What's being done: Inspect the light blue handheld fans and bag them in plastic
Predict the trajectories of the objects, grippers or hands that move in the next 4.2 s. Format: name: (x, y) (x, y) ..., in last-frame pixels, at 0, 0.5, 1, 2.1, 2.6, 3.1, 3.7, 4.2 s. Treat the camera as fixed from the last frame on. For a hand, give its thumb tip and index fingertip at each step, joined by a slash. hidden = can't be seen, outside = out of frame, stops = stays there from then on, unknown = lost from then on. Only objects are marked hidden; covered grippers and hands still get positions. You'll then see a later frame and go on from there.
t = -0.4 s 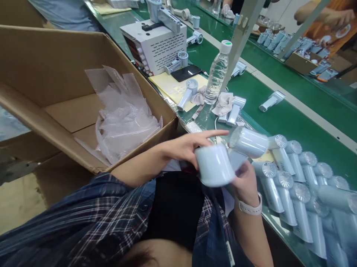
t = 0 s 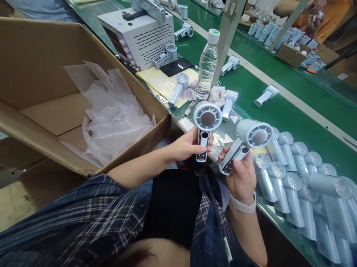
light blue handheld fan: (205, 129) (205, 128) (202, 128) (201, 129) (205, 135) (202, 137) (209, 140) (212, 140)
light blue handheld fan: (247, 142) (233, 138) (230, 141) (226, 140) (228, 144) (228, 147) (234, 148) (233, 148)
left hand: (208, 151)/(209, 134) (206, 151)/(209, 138) (206, 139)/(205, 132) (208, 143)/(204, 130) (199, 136)/(199, 133) (207, 149)/(209, 141) (206, 142)/(211, 136) (208, 140)/(207, 133)
right hand: (235, 157)/(234, 148) (221, 153)/(224, 140) (221, 152)/(222, 144) (223, 147)/(220, 144) (231, 147)/(219, 142) (233, 145)/(219, 146) (241, 147)/(229, 147) (239, 146)/(231, 142)

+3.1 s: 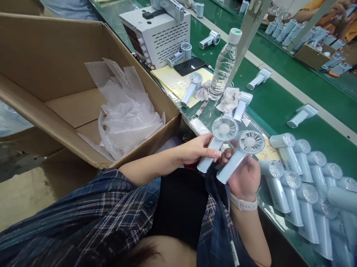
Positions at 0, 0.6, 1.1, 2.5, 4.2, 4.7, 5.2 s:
light blue handheld fan: (218, 141) (224, 145) (227, 144) (213, 164) (204, 152) (190, 152) (189, 153)
light blue handheld fan: (243, 153) (249, 155) (248, 154) (242, 173) hidden hidden hidden
left hand: (223, 154)/(223, 145) (221, 147)/(225, 140) (225, 146)/(221, 136) (219, 164)/(227, 149) (208, 153)/(214, 137) (190, 158)/(195, 141) (193, 153)/(194, 146)
right hand: (249, 152)/(233, 151) (258, 154)/(244, 153) (255, 153)/(245, 148) (224, 172)/(261, 145) unknown

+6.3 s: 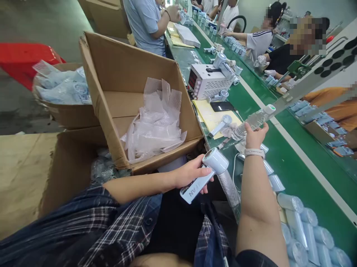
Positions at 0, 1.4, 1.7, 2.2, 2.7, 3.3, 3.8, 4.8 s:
light blue handheld fan: (205, 174) (201, 173) (198, 173) (199, 175) (207, 174) (203, 192) (210, 187) outside
clear plastic bottle: (254, 121) (231, 173) (256, 126) (251, 124) stops
white wiping cloth: (244, 146) (244, 146) (244, 146) (244, 146) (246, 162) (219, 179) (243, 154) (229, 154)
left hand: (214, 171)/(209, 166) (209, 169)/(205, 168) (206, 168)/(202, 167) (207, 171)/(203, 169) (215, 177)/(212, 168) (210, 195)/(214, 182) (212, 198)/(214, 180) (221, 211)/(225, 208)
right hand: (243, 122)/(262, 121) (245, 157)/(232, 160) (247, 126)/(264, 124) (248, 132)/(260, 126) (250, 164)/(250, 163) (222, 181)/(219, 168) (242, 152)/(238, 155) outside

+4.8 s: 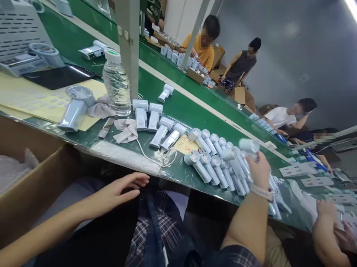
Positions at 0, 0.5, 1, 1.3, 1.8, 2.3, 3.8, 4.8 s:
light blue handheld fan: (162, 132) (162, 132) (162, 132) (164, 127) (130, 130) (101, 128) (58, 128) (140, 147)
light blue handheld fan: (166, 93) (166, 93) (171, 93) (174, 98) (151, 134) (127, 122) (98, 121) (160, 124)
white charging cable: (151, 159) (151, 159) (151, 159) (151, 159) (160, 162) (165, 163) (114, 168) (122, 159)
left hand: (141, 187)/(149, 180) (121, 178)/(109, 189) (144, 152)/(145, 156) (165, 136)/(160, 123) (128, 128)/(142, 131) (63, 124)/(119, 130) outside/(88, 135) (119, 167)/(136, 141)
right hand: (239, 154)/(234, 150) (213, 123)/(217, 118) (159, 102)/(163, 100) (176, 97)/(177, 95) (156, 156)/(150, 144) (173, 151)/(175, 148) (119, 166)/(118, 176) (151, 155)/(152, 146)

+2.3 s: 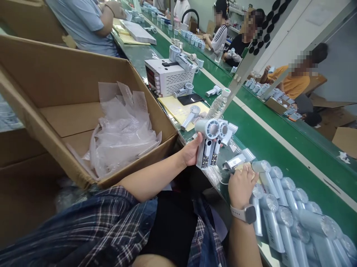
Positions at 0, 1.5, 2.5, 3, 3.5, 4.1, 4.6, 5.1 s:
light blue handheld fan: (208, 139) (193, 132) (226, 162) (203, 144) (207, 148) (202, 148) (203, 151) (204, 151)
light blue handheld fan: (220, 139) (207, 133) (236, 147) (234, 155) (231, 163) (228, 166) (223, 166) (223, 167)
white charging cable: (224, 182) (204, 168) (209, 164) (212, 162) (212, 162) (212, 162) hidden hidden
left hand: (199, 132)/(214, 143) (183, 121)/(201, 140) (215, 171)/(222, 155) (202, 155)/(209, 145) (207, 167)/(207, 154) (206, 159)/(206, 152) (205, 161)/(205, 156) (207, 163)/(206, 158)
right hand: (234, 174)/(236, 173) (206, 168)/(201, 174) (224, 171)/(224, 163) unknown

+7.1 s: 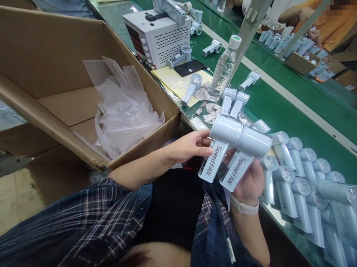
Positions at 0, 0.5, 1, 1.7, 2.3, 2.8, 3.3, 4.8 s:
light blue handheld fan: (220, 145) (218, 142) (217, 143) (215, 143) (216, 145) (206, 158) (198, 118) hidden
light blue handheld fan: (247, 156) (243, 153) (243, 151) (234, 151) (239, 156) (232, 171) hidden hidden
left hand: (217, 153)/(221, 140) (215, 147)/(220, 137) (214, 149)/(220, 138) (211, 144)/(212, 139) (215, 157)/(216, 143) (212, 153)/(215, 147) (189, 146)/(187, 98) (248, 139)/(252, 136)
right hand: (256, 155)/(244, 147) (254, 152)/(253, 142) (251, 151)/(245, 142) (237, 149)/(231, 142) (231, 155)/(238, 148) (212, 171)/(232, 152) unknown

